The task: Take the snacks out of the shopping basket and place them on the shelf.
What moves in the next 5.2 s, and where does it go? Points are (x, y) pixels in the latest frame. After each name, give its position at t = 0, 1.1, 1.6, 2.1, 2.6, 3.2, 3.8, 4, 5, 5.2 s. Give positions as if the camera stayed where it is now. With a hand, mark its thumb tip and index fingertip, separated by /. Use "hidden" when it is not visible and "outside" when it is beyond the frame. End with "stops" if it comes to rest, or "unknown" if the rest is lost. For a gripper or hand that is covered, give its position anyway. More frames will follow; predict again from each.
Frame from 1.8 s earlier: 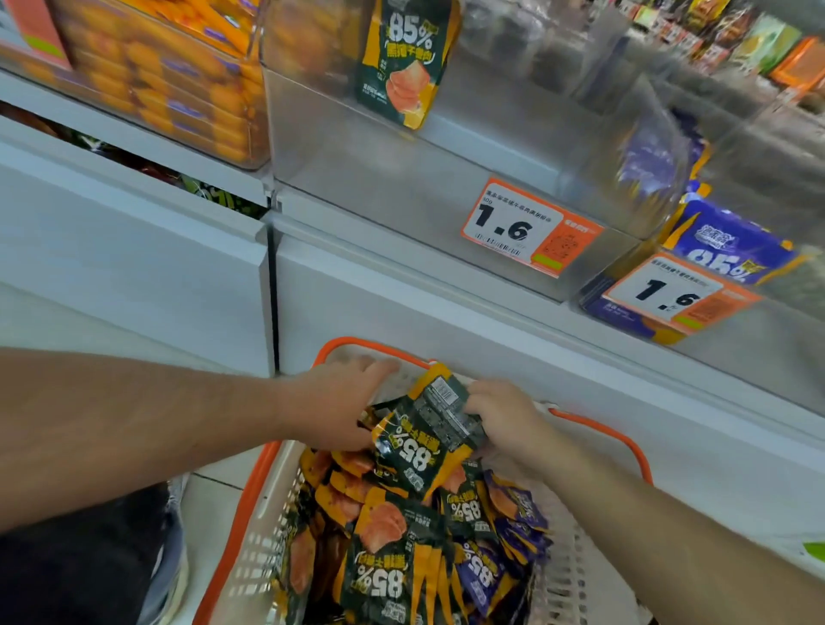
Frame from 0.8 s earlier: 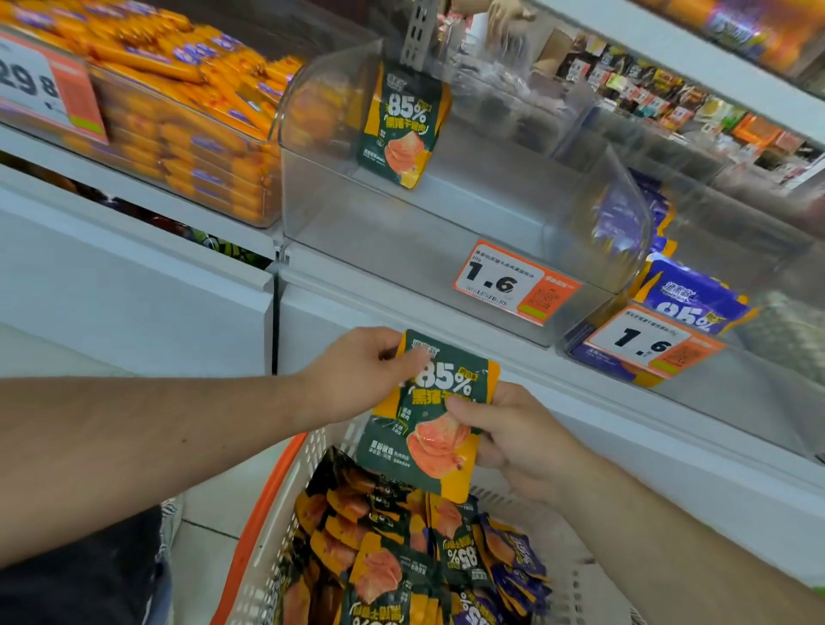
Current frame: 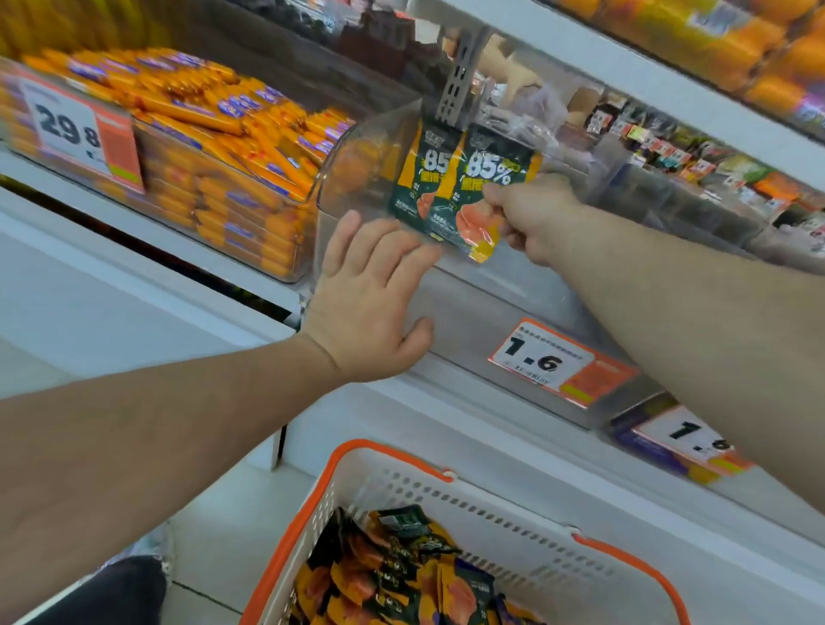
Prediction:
green and yellow snack packet: (482, 191) hidden (433, 182) stops
green and yellow snack packet: outside outside outside outside outside outside (410, 564) (427, 520) (513, 411) (514, 392)
left hand: (423, 312)/(429, 243) (425, 304)/(428, 246) (428, 308)/(428, 245) (442, 460)/(455, 427) (398, 501)/(403, 473) (399, 511)/(407, 496) (395, 494)/(375, 443) (396, 460)/(376, 439) (431, 447)/(438, 444) (425, 421)/(448, 415)

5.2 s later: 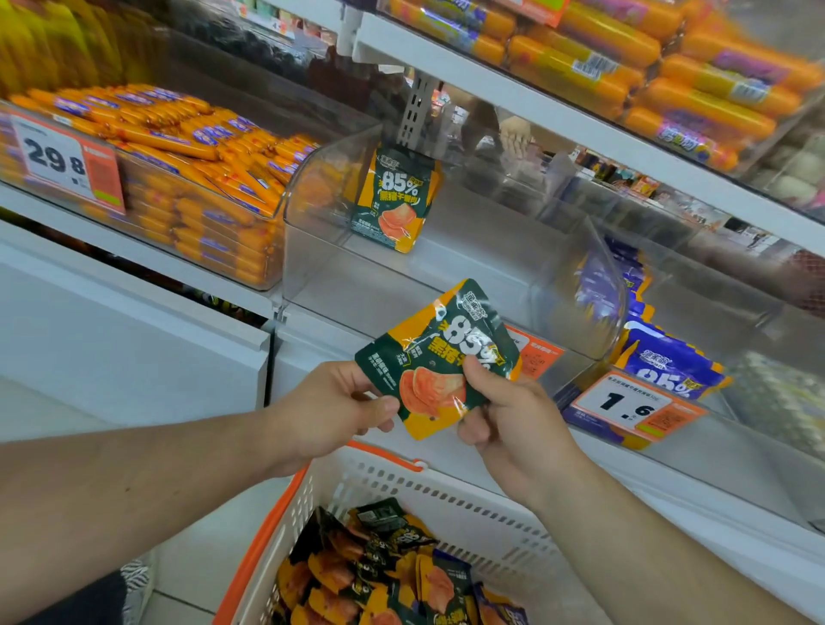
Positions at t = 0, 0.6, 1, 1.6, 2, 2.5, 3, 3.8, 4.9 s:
green and yellow snack packet: (441, 358) (459, 228) (403, 201) (399, 199) (396, 198) stops
green and yellow snack packet: hidden hidden hidden hidden hidden hidden outside (377, 548) (446, 286)
left hand: (388, 407)/(408, 400) (383, 293)/(385, 253) (375, 322)/(387, 257) (380, 318)/(391, 260) (379, 320)/(392, 260) (387, 350)/(417, 288) (364, 526)/(381, 509) (380, 514)/(357, 459) (351, 307)/(373, 238)
right hand: (458, 363)/(446, 367) (492, 225)/(497, 229) (413, 195)/(423, 207) (395, 197)/(410, 213) (392, 204)/(420, 226) (421, 203)/(436, 217) (410, 497)/(422, 514) (415, 562)/(407, 536) (469, 271)/(477, 278)

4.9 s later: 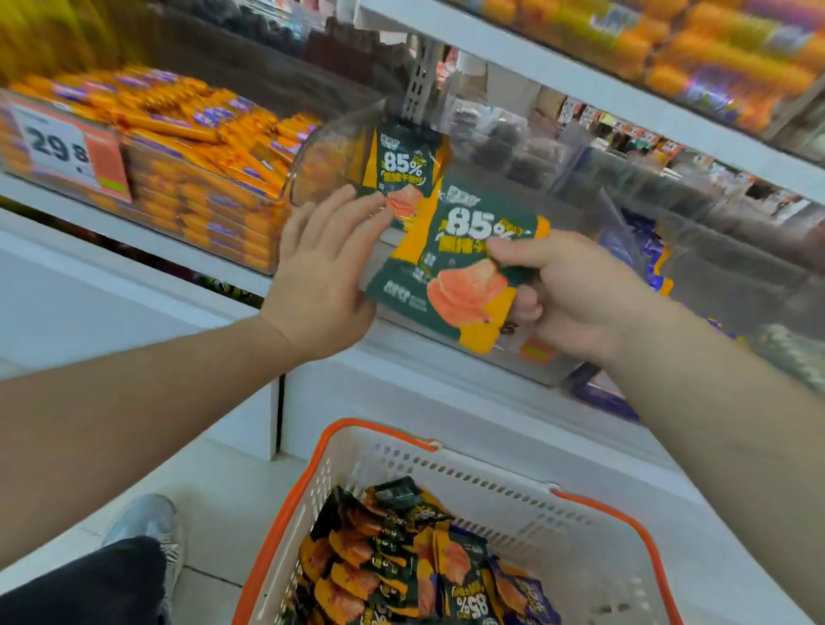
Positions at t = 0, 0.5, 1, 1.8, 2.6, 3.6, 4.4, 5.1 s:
green and yellow snack packet: (459, 264) (436, 177) (397, 180) (400, 183) (400, 183) (400, 183) (400, 183) hidden
green and yellow snack packet: hidden hidden hidden hidden outside (407, 486) (475, 241) (399, 177)
left hand: (362, 289)/(381, 218) (381, 291)/(389, 224) (389, 282)/(388, 229) (422, 396)/(455, 362) (392, 512)/(408, 507) (398, 469)/(402, 444) (394, 318)/(400, 272) (392, 308)/(408, 237)
right hand: (481, 248)/(490, 256) (445, 169)/(463, 175) (407, 178)/(416, 190) (428, 194)/(435, 213) outside/(411, 588) (429, 526)/(428, 499) (497, 240)/(465, 249) (417, 176)/(421, 189)

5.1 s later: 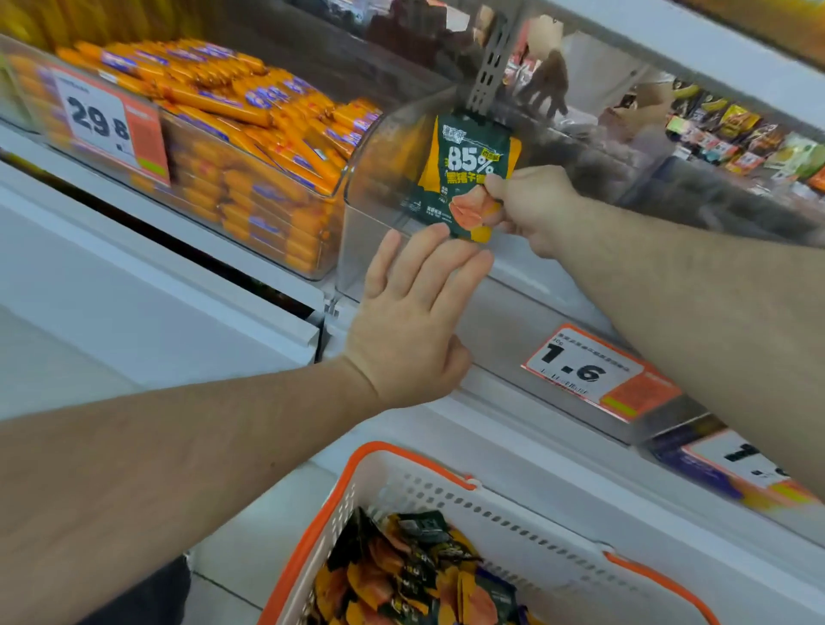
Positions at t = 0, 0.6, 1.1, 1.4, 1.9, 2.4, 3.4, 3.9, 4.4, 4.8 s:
green and yellow snack packet: outside outside outside outside outside outside (459, 522) (517, 436) (542, 217) (468, 172)
left hand: (447, 331)/(477, 251) (452, 328)/(478, 249) (449, 327)/(477, 249) (460, 340)/(473, 252) (436, 511)/(443, 469) (391, 562)/(402, 546) (458, 505)/(461, 495) (508, 380)/(515, 378) (433, 269)/(459, 239) (438, 319)/(459, 250)
right hand: (483, 177)/(487, 192) (468, 187)/(488, 213) (478, 185)/(495, 212) (479, 187)/(504, 201) (472, 439)/(487, 463) (451, 618)/(449, 590) (509, 468)/(497, 512) (540, 406)/(532, 411) (564, 221)/(571, 221) (484, 170)/(503, 170)

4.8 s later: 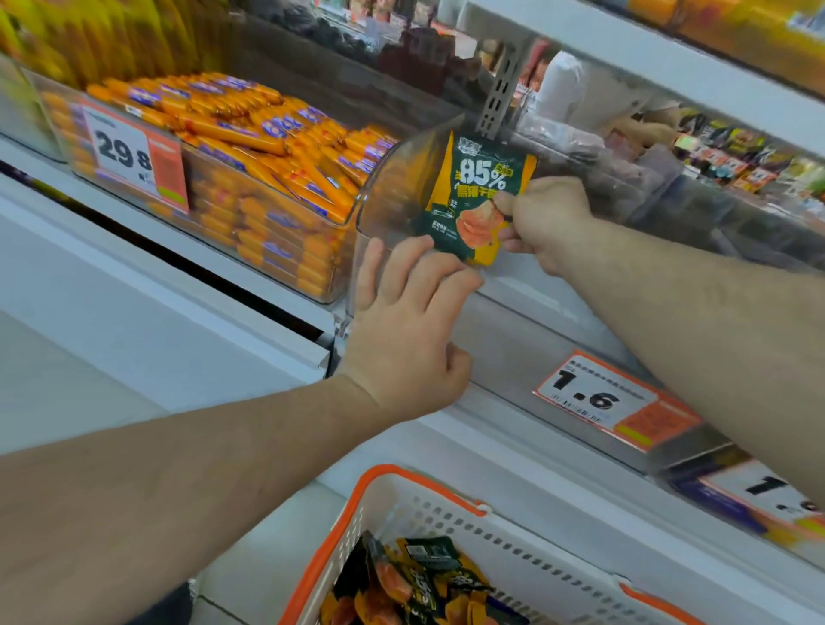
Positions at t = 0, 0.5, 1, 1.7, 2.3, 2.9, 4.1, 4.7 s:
green and yellow snack packet: hidden hidden hidden hidden hidden (419, 587) (526, 447) (524, 226)
left hand: (448, 344)/(469, 275) (446, 344)/(471, 277) (442, 344)/(469, 273) (405, 356)/(424, 264) (403, 451)/(393, 390) (396, 545)/(411, 515) (508, 409)/(521, 419) (438, 350)/(470, 272)
right hand: (493, 194)/(512, 194) (482, 210)/(497, 229) (483, 204)/(503, 233) (475, 215)/(510, 241) (415, 324)/(431, 349) (434, 613)/(429, 618) (548, 435)/(536, 450) (533, 219)/(539, 230)

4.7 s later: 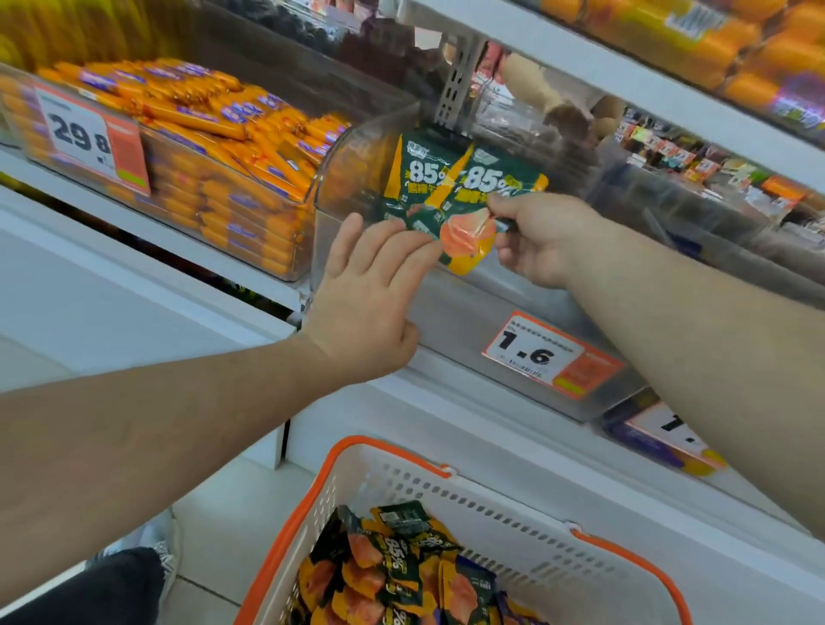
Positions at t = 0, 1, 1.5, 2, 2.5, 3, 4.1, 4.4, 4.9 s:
green and yellow snack packet: (476, 206) (430, 191) (422, 189) stops
green and yellow snack packet: hidden hidden hidden hidden (396, 561) (419, 549) (491, 363) (520, 335) (508, 264)
left hand: (397, 319)/(424, 247) (399, 311)/(428, 241) (429, 397)/(463, 340) (400, 535)/(422, 484) (383, 526)/(406, 487) (392, 605)/(421, 491) (453, 409)/(458, 358) (456, 347)/(457, 317) (420, 285)/(431, 300)
right hand: (482, 199)/(487, 208) (436, 194)/(459, 221) (464, 209)/(479, 229) (443, 559)/(453, 579) (408, 576)/(405, 563) (455, 518)/(434, 520) (514, 338)/(507, 339) (557, 329)/(547, 329) (532, 259)/(525, 262)

